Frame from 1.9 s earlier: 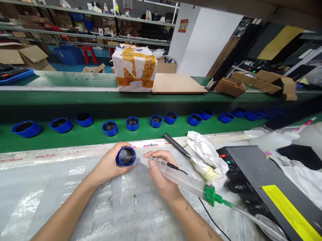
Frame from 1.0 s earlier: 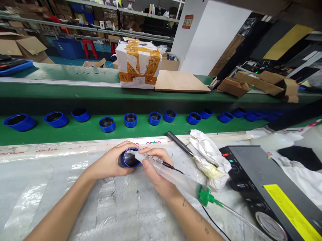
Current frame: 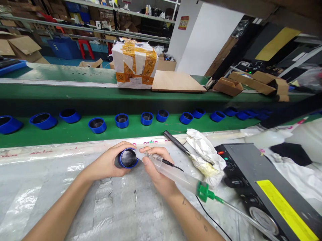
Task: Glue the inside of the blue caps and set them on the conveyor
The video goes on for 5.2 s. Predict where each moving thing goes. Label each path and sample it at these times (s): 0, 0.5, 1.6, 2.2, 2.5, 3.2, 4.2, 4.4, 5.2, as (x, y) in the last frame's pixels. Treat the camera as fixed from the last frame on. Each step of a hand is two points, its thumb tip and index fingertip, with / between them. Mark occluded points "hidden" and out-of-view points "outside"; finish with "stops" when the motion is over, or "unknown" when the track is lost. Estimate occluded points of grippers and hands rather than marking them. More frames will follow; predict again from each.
clear glue syringe with green adapter: (176, 175) (178, 179) (172, 180) (176, 174) (173, 173) (173, 174) (176, 188) (174, 190) (170, 188)
left hand: (129, 166)/(138, 149) (130, 167)/(137, 150) (129, 168)/(137, 151) (127, 158)/(133, 148) stops
right hand: (143, 158)/(148, 154) (144, 160)/(148, 156) (134, 169)/(139, 163) (146, 162)/(148, 159) (143, 163)/(146, 161) (142, 163)/(144, 161) (143, 163)/(146, 160) (142, 164)/(145, 160) (139, 163)/(142, 159)

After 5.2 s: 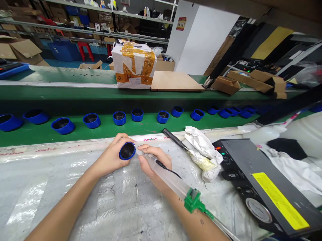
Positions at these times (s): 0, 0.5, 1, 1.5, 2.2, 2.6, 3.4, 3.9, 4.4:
clear glue syringe with green adapter: (169, 179) (173, 178) (188, 167) (189, 168) (183, 164) (184, 165) (185, 165) (183, 164) (181, 166)
blue cap with black interior: (127, 151) (125, 149) (96, 122) (83, 127) stops
blue cap with black interior: (91, 120) (91, 120) (91, 120) (66, 121) (134, 151) stops
left hand: (128, 156)/(135, 144) (130, 154)/(132, 139) (101, 128)/(94, 116) (78, 124)/(69, 130) (138, 156)/(139, 145) (137, 156)/(139, 144) (137, 156)/(139, 145) (137, 157)/(139, 146) (136, 159)/(139, 147)
right hand: (139, 157)/(142, 153) (144, 157)/(146, 151) (159, 146)/(159, 144) (159, 148)/(160, 144) (154, 150)/(156, 148) (154, 149)/(155, 148) (154, 153)/(154, 153) (152, 155)/(152, 154) (149, 158)/(149, 157)

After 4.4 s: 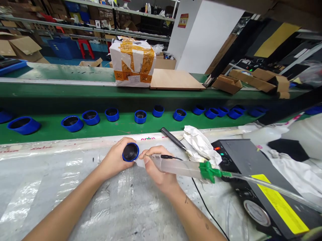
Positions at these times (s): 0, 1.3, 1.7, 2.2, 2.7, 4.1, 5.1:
clear glue syringe with green adapter: (177, 167) (169, 169) (169, 168) (171, 167) (173, 165) (179, 170) (194, 154)
blue cap with black interior: (130, 152) (131, 152) (131, 152) (132, 153) (134, 154) (133, 154) (85, 124)
left hand: (132, 159)/(135, 146) (135, 157)/(137, 145) (136, 157)/(138, 145) (137, 157)/(138, 145) (137, 157)/(138, 144) (136, 156)/(138, 145) (98, 127)/(86, 118)
right hand: (144, 158)/(144, 157) (136, 158)/(138, 157) (137, 157)/(140, 153) (140, 152)/(141, 149) (144, 148)/(146, 145) (149, 152)/(149, 152) (167, 138)/(169, 137)

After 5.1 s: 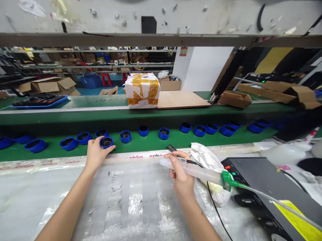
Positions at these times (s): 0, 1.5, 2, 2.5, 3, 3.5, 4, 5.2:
clear glue syringe with green adapter: (197, 171) (184, 183) (183, 184) (181, 182) (179, 181) (175, 180) (174, 179) (178, 180)
blue cap with black interior: (106, 143) (76, 146) stops
blue cap with black interior: (102, 134) (140, 169) stops
left hand: (114, 145)/(105, 137) (139, 176)/(144, 162) (139, 177)/(144, 161) (140, 177)/(144, 161) (141, 177)/(144, 163) (141, 178)/(145, 165) (143, 178)/(146, 165) (143, 176)/(146, 163)
right hand: (171, 155)/(174, 154) (157, 166)/(158, 165) (156, 168)/(156, 167) (154, 170)/(154, 170) (153, 172)/(153, 173) (149, 173)/(149, 172) (147, 170)/(147, 169) (151, 165)/(151, 163)

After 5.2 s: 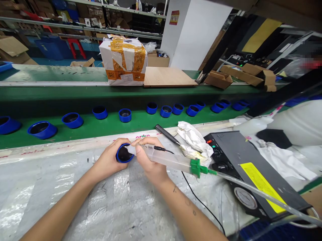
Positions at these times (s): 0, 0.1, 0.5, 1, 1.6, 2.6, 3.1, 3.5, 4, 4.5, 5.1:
clear glue syringe with green adapter: (167, 159) (166, 158) (170, 156) (172, 159) (186, 162) (185, 162) (169, 163) (169, 163) (170, 160) (169, 159) (166, 164)
blue cap with black interior: (125, 153) (125, 153) (127, 153) (125, 154) (74, 127) (41, 125) stops
blue cap with black interior: (72, 120) (72, 120) (72, 120) (72, 120) (72, 120) (114, 149) (116, 155) (117, 156) (115, 158) stops
left hand: (128, 158)/(132, 144) (128, 158)/(132, 144) (127, 159)/(130, 144) (126, 159)/(131, 145) (95, 134)/(87, 123) (125, 153)/(123, 150) (128, 159)/(130, 145) (126, 162)/(130, 146) (125, 162)/(131, 147) stops
right hand: (136, 147)/(137, 144) (136, 146)/(137, 144) (141, 144)/(142, 144) (142, 146)/(143, 146) (153, 142)/(153, 139) (152, 144)/(151, 143) (140, 151)/(141, 150) (140, 152)/(140, 152) (140, 153)/(140, 153) (138, 155)/(139, 156) (134, 160)/(134, 161)

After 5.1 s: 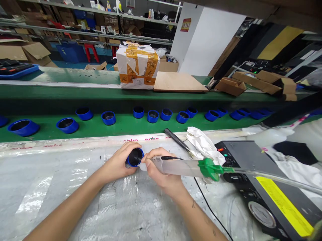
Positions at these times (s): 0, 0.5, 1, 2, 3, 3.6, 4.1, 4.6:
right hand: (146, 161)/(146, 162) (141, 162)/(142, 162) (140, 160)/(141, 159) (146, 153)/(148, 151) (151, 150)/(152, 149) (151, 149)/(152, 149) (153, 149)/(153, 149) (151, 152)/(152, 152)

